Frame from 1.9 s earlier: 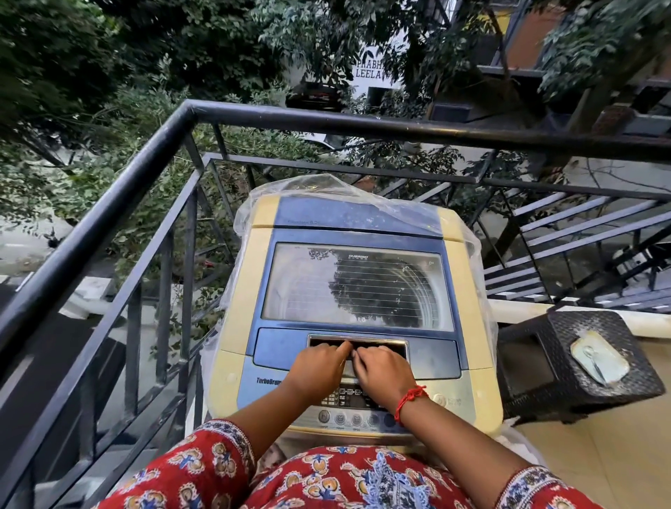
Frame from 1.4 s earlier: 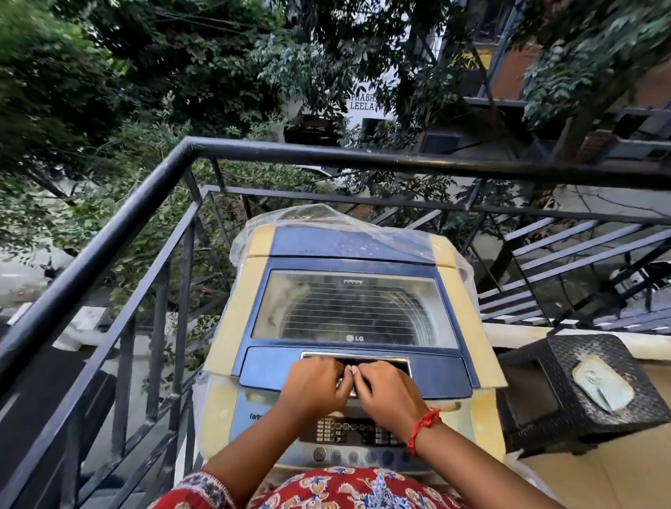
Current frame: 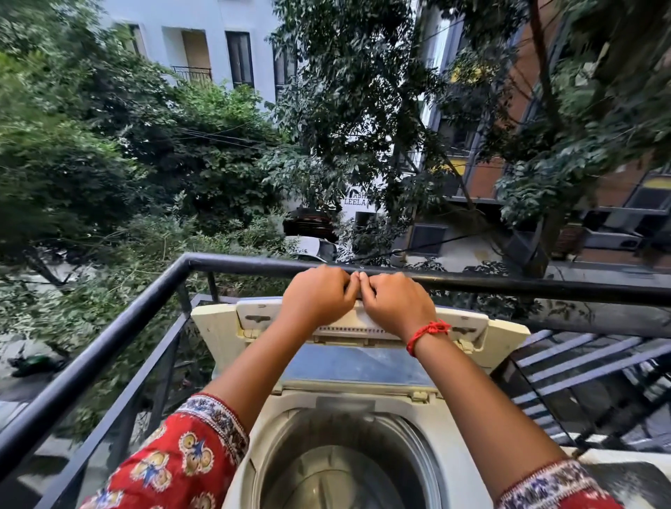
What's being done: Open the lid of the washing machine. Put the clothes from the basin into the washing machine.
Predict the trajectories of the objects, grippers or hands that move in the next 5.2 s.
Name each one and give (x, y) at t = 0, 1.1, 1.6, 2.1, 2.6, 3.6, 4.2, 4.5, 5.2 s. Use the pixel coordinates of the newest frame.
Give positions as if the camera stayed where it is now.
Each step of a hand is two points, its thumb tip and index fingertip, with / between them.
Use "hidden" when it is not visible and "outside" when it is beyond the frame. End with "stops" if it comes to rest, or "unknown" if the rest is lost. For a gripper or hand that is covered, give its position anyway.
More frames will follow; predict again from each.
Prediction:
washing machine lid with glass window: (356, 341) (355, 310) (357, 323) (357, 337) (332, 306) stops
left hand: (361, 273)/(337, 298) (354, 238)/(338, 254) (359, 242)/(339, 262) (374, 261)/(367, 266) (512, 384)/(513, 350) outside outside outside outside
right hand: (360, 272)/(371, 301) (358, 235)/(368, 260) (364, 236)/(371, 258) (380, 261)/(383, 262) (522, 391)/(526, 361) outside outside outside outside

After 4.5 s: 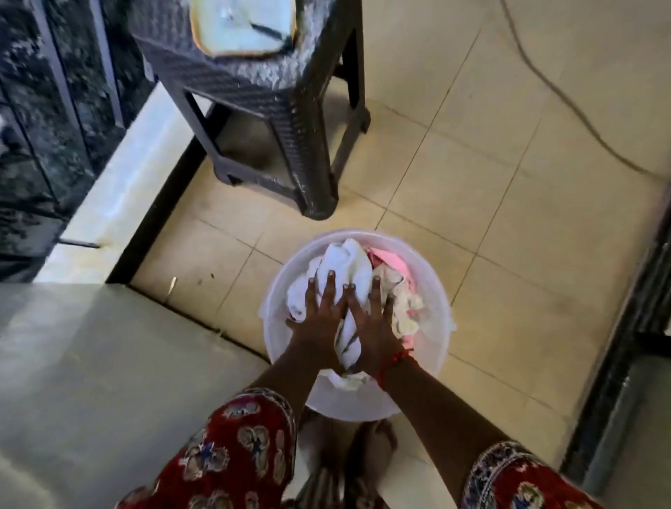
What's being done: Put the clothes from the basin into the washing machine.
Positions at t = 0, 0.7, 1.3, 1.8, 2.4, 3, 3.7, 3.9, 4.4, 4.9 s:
bundle of white clothes: (346, 299) (353, 301) (363, 289) hidden hidden hidden outside outside stops
left hand: (357, 368)/(345, 283) (343, 322)/(342, 304) outside/(421, 425) unknown
right hand: (325, 361)/(351, 289) (358, 322)/(348, 303) (401, 469)/(368, 364) unknown

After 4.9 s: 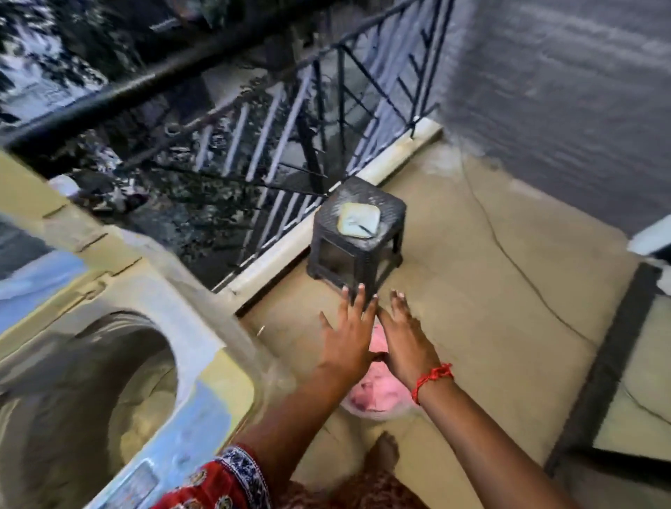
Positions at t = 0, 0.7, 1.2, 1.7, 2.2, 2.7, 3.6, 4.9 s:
pink cloth: (377, 386) (377, 386) (374, 362) (370, 373) (371, 370) (392, 332) (277, 259) (92, 400)
left hand: (384, 354)/(370, 292) (377, 385)/(376, 336) (364, 379)/(369, 344) (356, 371)/(367, 350) (362, 361)/(366, 354) (386, 323)/(392, 302) (241, 284)/(239, 223) outside
right hand: (376, 354)/(375, 298) (395, 384)/(394, 334) (376, 380)/(377, 343) (377, 369)/(371, 357) (375, 350)/(374, 351) (406, 326)/(395, 301) (302, 245)/(228, 214) (16, 424)/outside

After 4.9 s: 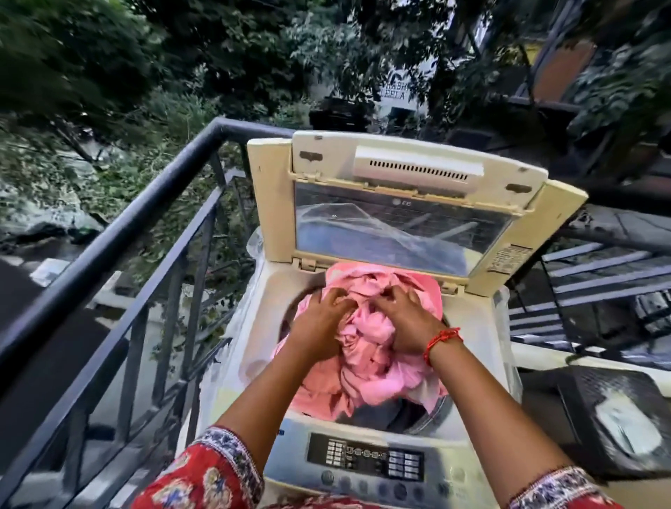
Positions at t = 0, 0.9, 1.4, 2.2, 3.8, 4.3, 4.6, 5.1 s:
pink cloth: (364, 338) (363, 376) (361, 370) stops
left hand: (345, 340)/(355, 303) (357, 348)/(352, 336) (453, 396)/(457, 375) outside unknown
right hand: (388, 341)/(369, 301) (400, 368)/(390, 341) (485, 428)/(483, 400) outside unknown

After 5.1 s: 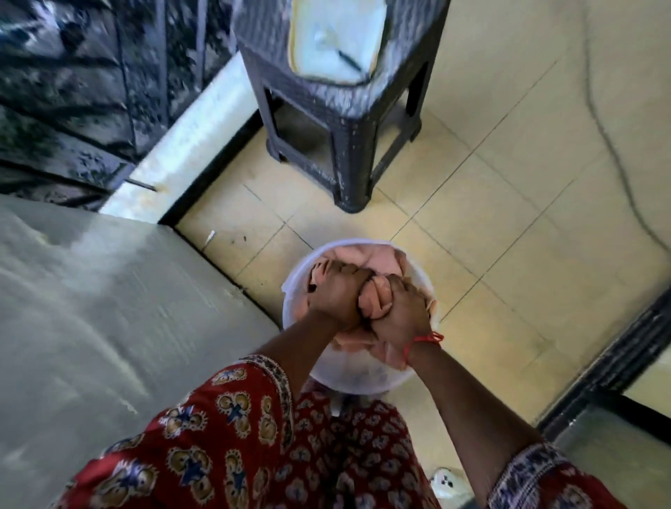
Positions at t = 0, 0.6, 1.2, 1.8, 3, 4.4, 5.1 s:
peach-brown cloth: (369, 299) (461, 460) hidden hidden outside outside outside

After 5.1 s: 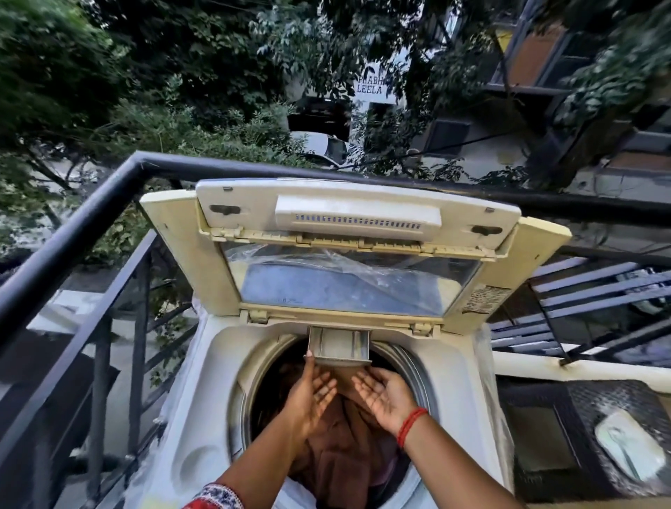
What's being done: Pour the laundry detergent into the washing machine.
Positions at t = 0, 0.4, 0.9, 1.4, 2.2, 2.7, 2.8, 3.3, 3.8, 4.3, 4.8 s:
square dish of detergent powder: (630, 445) (630, 445) (630, 445) (630, 445) (630, 445) (659, 451) (664, 448) (591, 443) (409, 412) (351, 422) (324, 405)
small metal spoon: (626, 453) (626, 453) (626, 453) (626, 453) (626, 454) (652, 464) (659, 461) (578, 458) (426, 386) (354, 395) (373, 393)
left hand: (313, 354)/(327, 367) (395, 388)/(400, 397) (628, 471)/(632, 489) (627, 451)/(622, 454) (597, 431)/(588, 431) (614, 432)/(611, 437) (611, 428)/(606, 430) (524, 423)/(533, 430) (365, 412)/(378, 401) (297, 421)/(307, 402) (272, 424)/(279, 410)
right hand: (371, 371)/(364, 371) (475, 405)/(468, 399) outside outside (637, 474)/(634, 477) (669, 496)/(666, 499) outside (594, 488)/(608, 480) (450, 428)/(447, 419) (381, 416)/(369, 405) (387, 431)/(379, 415)

